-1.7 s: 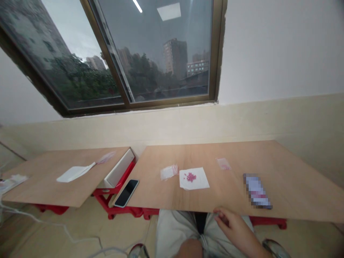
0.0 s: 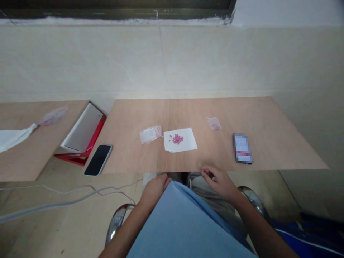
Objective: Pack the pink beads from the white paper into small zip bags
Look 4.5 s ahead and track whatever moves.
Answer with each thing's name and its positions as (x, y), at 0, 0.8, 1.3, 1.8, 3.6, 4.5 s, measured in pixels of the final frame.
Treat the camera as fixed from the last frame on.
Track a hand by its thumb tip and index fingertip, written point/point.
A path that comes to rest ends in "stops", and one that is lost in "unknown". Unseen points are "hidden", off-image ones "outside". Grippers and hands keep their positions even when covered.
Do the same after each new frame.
small clear zip bag: hidden hidden hidden (151, 135) (173, 162) (172, 162)
left hand: (171, 179)/(168, 186) (156, 138)/(150, 127) (157, 141)/(152, 129) (156, 142)/(150, 131) (178, 165)/(178, 160) (179, 168)/(180, 157)
right hand: (204, 174)/(200, 171) (186, 219)/(185, 218) (189, 175)/(188, 177) (190, 156)/(188, 158) (176, 176)/(170, 162) (175, 171)/(171, 168)

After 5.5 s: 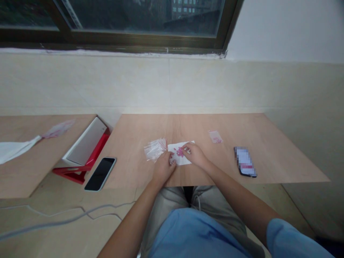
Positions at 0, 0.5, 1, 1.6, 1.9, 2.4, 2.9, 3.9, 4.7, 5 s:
right hand: (184, 150)/(182, 150) (176, 151)/(176, 150) (173, 152)/(172, 153) (176, 149)/(176, 148) (173, 152)/(173, 153) (174, 155)/(173, 154) (176, 149)/(176, 151) (183, 154)/(181, 154) (185, 152)/(183, 151) (185, 150)/(183, 149)

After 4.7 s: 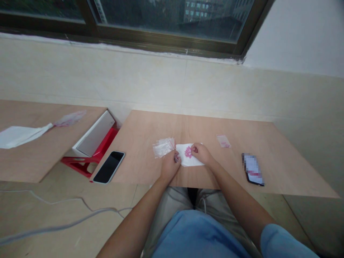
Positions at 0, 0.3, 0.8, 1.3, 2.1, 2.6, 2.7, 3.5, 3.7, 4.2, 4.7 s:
right hand: (193, 152)/(192, 151) (194, 151)/(192, 150) (198, 154)/(197, 154) (186, 152)/(184, 153) (199, 146)/(198, 148) (189, 156)/(188, 154) (189, 156)/(187, 154) (192, 158)/(190, 156) (194, 159)/(192, 156) (194, 160)/(194, 160) (190, 151)/(188, 155)

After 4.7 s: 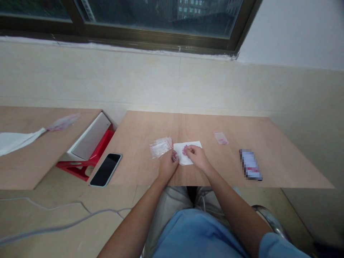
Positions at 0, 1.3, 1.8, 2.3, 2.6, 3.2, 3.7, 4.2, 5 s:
small clear zip bag: (175, 156) (172, 157) (179, 159) (182, 160) (187, 160) (195, 166) (194, 166) (198, 165) (200, 164)
left hand: (177, 158)/(177, 157) (174, 147)/(177, 146) (176, 144)/(184, 143) (181, 145)/(188, 144) (186, 147)/(193, 145) (194, 153)/(201, 151) (191, 153)/(201, 152) (199, 158)/(201, 157) (199, 160)/(199, 163)
right hand: (187, 150)/(185, 154) (203, 153)/(200, 156) (204, 163)/(205, 168) (202, 164)/(200, 167) (204, 164)/(201, 166) (202, 170)/(200, 173) (201, 169)/(199, 173) (202, 166)/(199, 167) (201, 164)/(198, 163)

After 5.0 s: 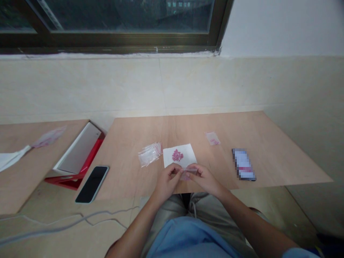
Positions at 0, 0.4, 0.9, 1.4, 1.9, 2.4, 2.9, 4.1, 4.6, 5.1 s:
small clear zip bag: (185, 174) (191, 178) (188, 177) (186, 171) (183, 175) (214, 136) (214, 140) stops
small clear zip bag: hidden hidden hidden hidden hidden hidden (150, 154) (177, 173) (179, 175) (182, 178)
left hand: (184, 171)/(184, 173) (188, 175)/(189, 177) (184, 172)/(184, 175) (180, 170)/(181, 171) (178, 167)/(178, 167) (165, 163)/(166, 159) (152, 158)/(152, 154) (182, 179)/(182, 165) (189, 189)/(193, 178) (185, 182)/(187, 168)
right hand: (187, 174)/(185, 172) (189, 174)/(188, 175) (192, 171)/(191, 172) (193, 169)/(192, 169) (187, 178)/(185, 176) (217, 138)/(218, 139) (203, 159)/(199, 156) (186, 185)/(178, 176) (185, 201)/(181, 197) (184, 194)/(179, 184)

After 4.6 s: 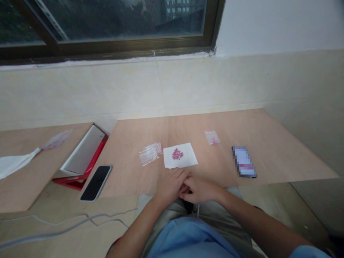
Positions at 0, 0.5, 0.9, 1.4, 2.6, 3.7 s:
small clear zip bag: (178, 173) (180, 175) (179, 172) (175, 167) (174, 161) (175, 166)
left hand: (187, 186)/(191, 175) (184, 179)/(185, 166) (181, 177)/(182, 167) (177, 174)/(174, 158) (165, 163)/(165, 155) (165, 159)/(165, 161)
right hand: (183, 198)/(179, 194) (183, 191)/(177, 181) (183, 188)/(175, 175) (184, 182)/(179, 162) (190, 169)/(184, 164) (186, 167)/(183, 168)

